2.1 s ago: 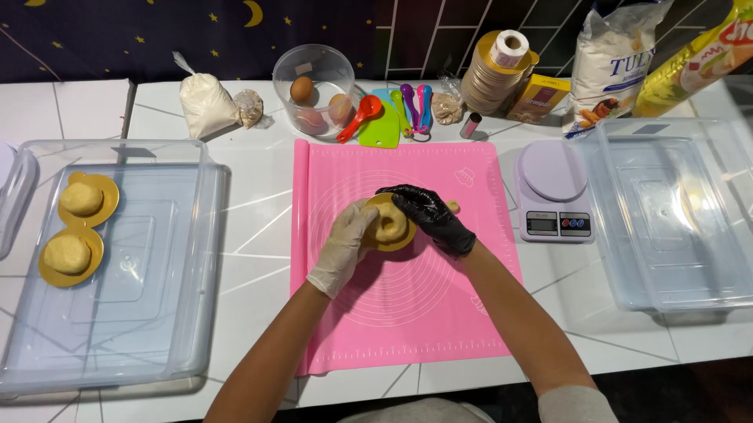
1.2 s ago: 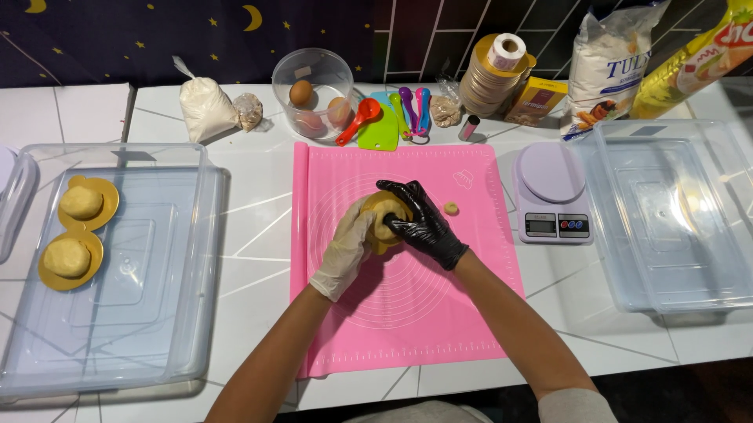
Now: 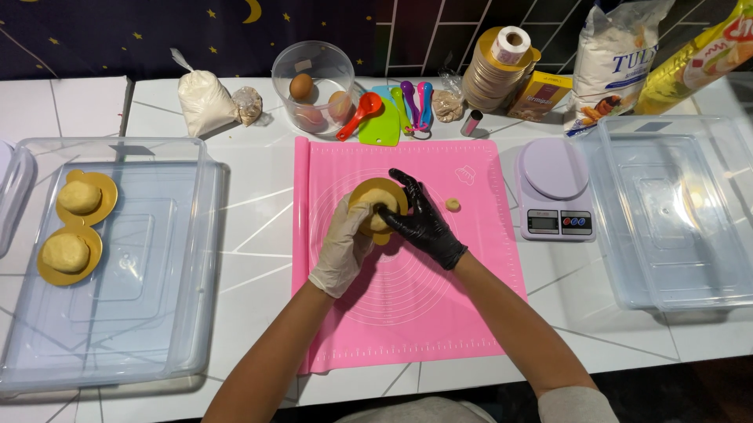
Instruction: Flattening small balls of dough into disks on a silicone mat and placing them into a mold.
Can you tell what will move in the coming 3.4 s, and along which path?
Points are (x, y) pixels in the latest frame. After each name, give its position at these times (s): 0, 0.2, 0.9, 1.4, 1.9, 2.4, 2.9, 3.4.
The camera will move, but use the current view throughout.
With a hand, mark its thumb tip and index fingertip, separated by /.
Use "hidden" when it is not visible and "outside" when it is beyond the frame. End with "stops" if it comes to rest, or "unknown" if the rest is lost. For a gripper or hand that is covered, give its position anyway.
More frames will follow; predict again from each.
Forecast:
ring-shaped dough: (378, 209) (377, 204) (375, 205) (372, 207) (379, 206) (383, 209) (381, 207) (410, 216)
round gold cake board: (379, 207) (375, 201) (374, 203) (369, 203) (378, 205) (380, 208) (379, 206) (408, 218)
left hand: (368, 203)/(366, 193) (369, 195)/(362, 183) (374, 199)/(362, 190) (367, 200)/(358, 193) (380, 204)/(368, 194) (384, 208)/(371, 195) (361, 207)/(365, 195) (414, 244)/(384, 190)
right hand: (381, 210)/(388, 167) (378, 212)/(380, 193) (379, 206)/(382, 170) (371, 223)/(380, 167) (385, 206)/(396, 166) (384, 208)/(404, 163) (405, 190)/(401, 175) (440, 215)/(430, 202)

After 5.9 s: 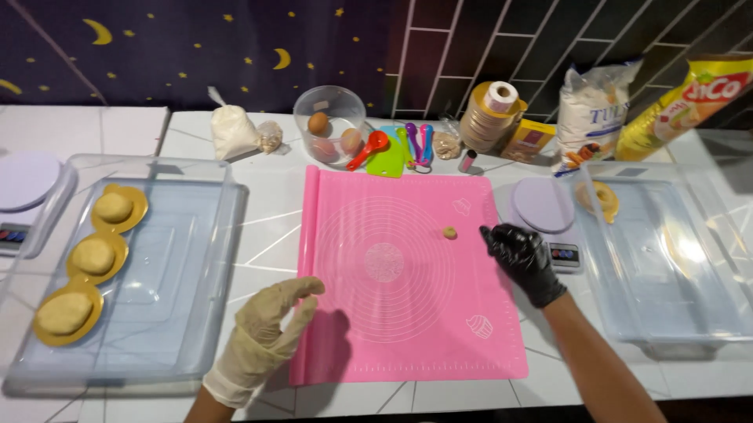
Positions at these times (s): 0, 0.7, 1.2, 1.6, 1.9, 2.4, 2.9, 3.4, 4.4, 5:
dough ball: (64, 313) (75, 303) (68, 320) (73, 318) (73, 316) (166, 267) (371, 269) (376, 247) (377, 255) (395, 229)
round gold cake board: (68, 315) (82, 302) (76, 318) (79, 317) (77, 315) (173, 264) (372, 268) (375, 251) (376, 257) (366, 230)
left hand: (312, 300)/(319, 286) (117, 316)/(71, 304) (104, 331)/(57, 321) (109, 330)/(43, 315) (112, 329)/(44, 309) (197, 286)/(147, 244) (376, 304)/(367, 219) (377, 258)/(355, 207) (366, 252)/(368, 250) (361, 227)/(362, 228)
right hand: (499, 235)/(485, 228) (429, 280)/(445, 298) (425, 280)/(436, 296) (427, 282)/(418, 285) (425, 282)/(431, 293) (418, 274)/(409, 286) (388, 248)/(381, 239) (398, 234)/(392, 225) (369, 276)/(373, 234) (397, 233)/(396, 217)

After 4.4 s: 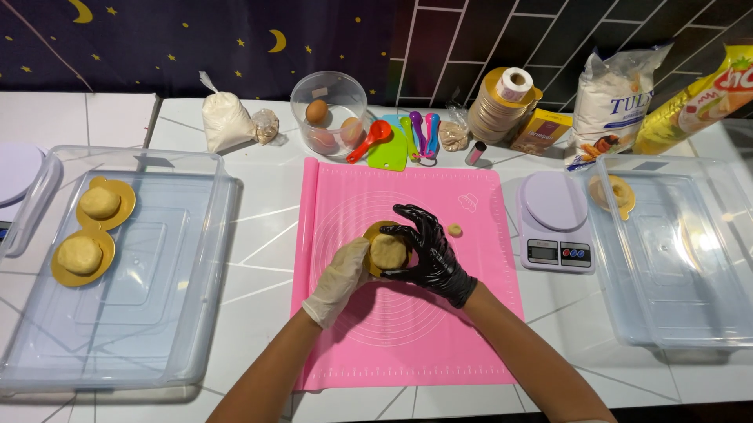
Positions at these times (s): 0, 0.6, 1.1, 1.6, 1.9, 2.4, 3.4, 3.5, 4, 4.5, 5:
dough ball: (388, 250) (409, 223) (422, 229) (420, 230) (373, 258) (357, 251) (394, 230) (406, 224) (432, 230) (427, 230) (441, 232)
round gold cake board: (385, 249) (375, 221) (374, 210) stops
left hand: (374, 244)/(376, 241) (370, 217)/(370, 218) (366, 211)/(360, 190) (359, 226)/(393, 226) (360, 221)/(381, 233) (334, 227)/(363, 230) (359, 219)/(390, 213) (366, 214)/(403, 213) (346, 216)/(385, 228) (346, 219)/(380, 228) (344, 219)/(378, 227)
right hand: (378, 271)/(383, 226) (409, 226)/(408, 208) (437, 207)/(414, 213) (434, 199)/(409, 205) (428, 223)/(399, 209) (421, 214)/(398, 231) (386, 243)/(390, 213) (397, 226)/(398, 207) (451, 199)/(424, 213) (436, 206)/(420, 209) (441, 204)/(428, 214)

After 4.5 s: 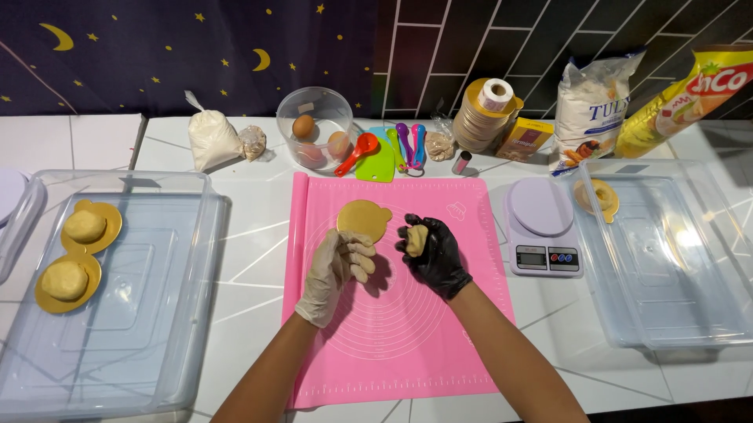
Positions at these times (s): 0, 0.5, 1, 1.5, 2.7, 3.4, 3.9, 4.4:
dough ball: (416, 240) (430, 242) (424, 247) (425, 252) (416, 250) (420, 246) (404, 243) (429, 256)
left hand: (335, 232)/(369, 240) (333, 233)/(367, 239) (330, 232)/(363, 237) (322, 226)/(357, 222) (324, 230)/(357, 222) (325, 231)/(357, 223) (322, 228)/(357, 218) (319, 228)/(356, 217)
right hand: (425, 216)/(409, 219) (429, 214)/(417, 224) (434, 216)/(405, 216) (429, 221)/(421, 242) (417, 223)/(405, 222) (421, 217)/(403, 221) (413, 226)/(398, 217) (430, 217)/(422, 241)

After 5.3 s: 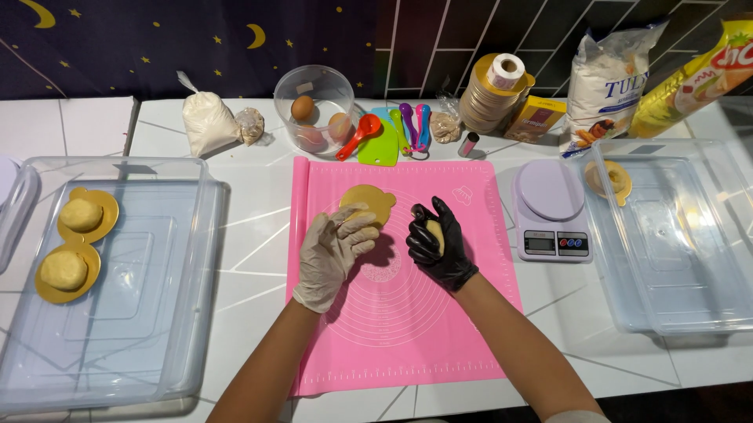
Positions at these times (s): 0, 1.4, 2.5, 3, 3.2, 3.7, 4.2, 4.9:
dough ball: (435, 236) (411, 228) (410, 224) (432, 232) (425, 234) (412, 225) (433, 228) (416, 238)
right hand: (435, 201)/(416, 214) (418, 207)/(401, 203) (419, 209)/(409, 197) (430, 200)/(415, 216) (423, 203)/(407, 208) (417, 206)/(401, 194) (431, 200)/(418, 219) (411, 211)/(393, 205)

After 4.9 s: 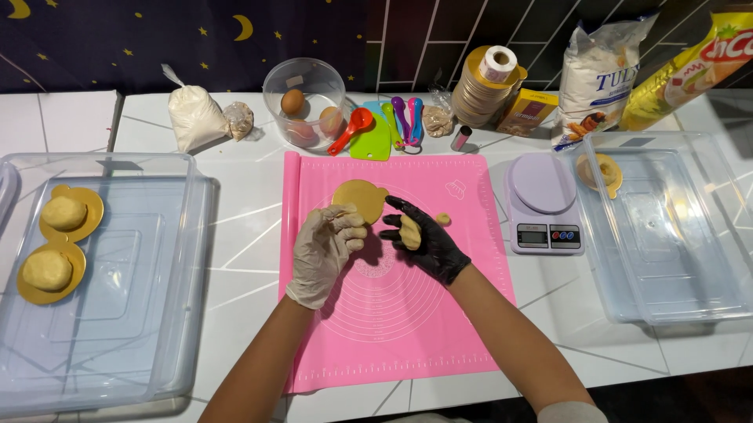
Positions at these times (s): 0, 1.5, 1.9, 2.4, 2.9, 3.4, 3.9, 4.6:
dough ball: (411, 231) (336, 246) (331, 234) (336, 230) (323, 243) (320, 243) (315, 246) (325, 247)
left hand: (319, 210)/(351, 204) (330, 210)/(340, 231) (323, 211)/(343, 216) (326, 220)/(343, 197) (306, 213)/(325, 221) (306, 211)/(321, 242) (299, 210)/(327, 238) (312, 204)/(320, 234)
right hand: (406, 205)/(387, 199) (412, 210)/(385, 220) stops

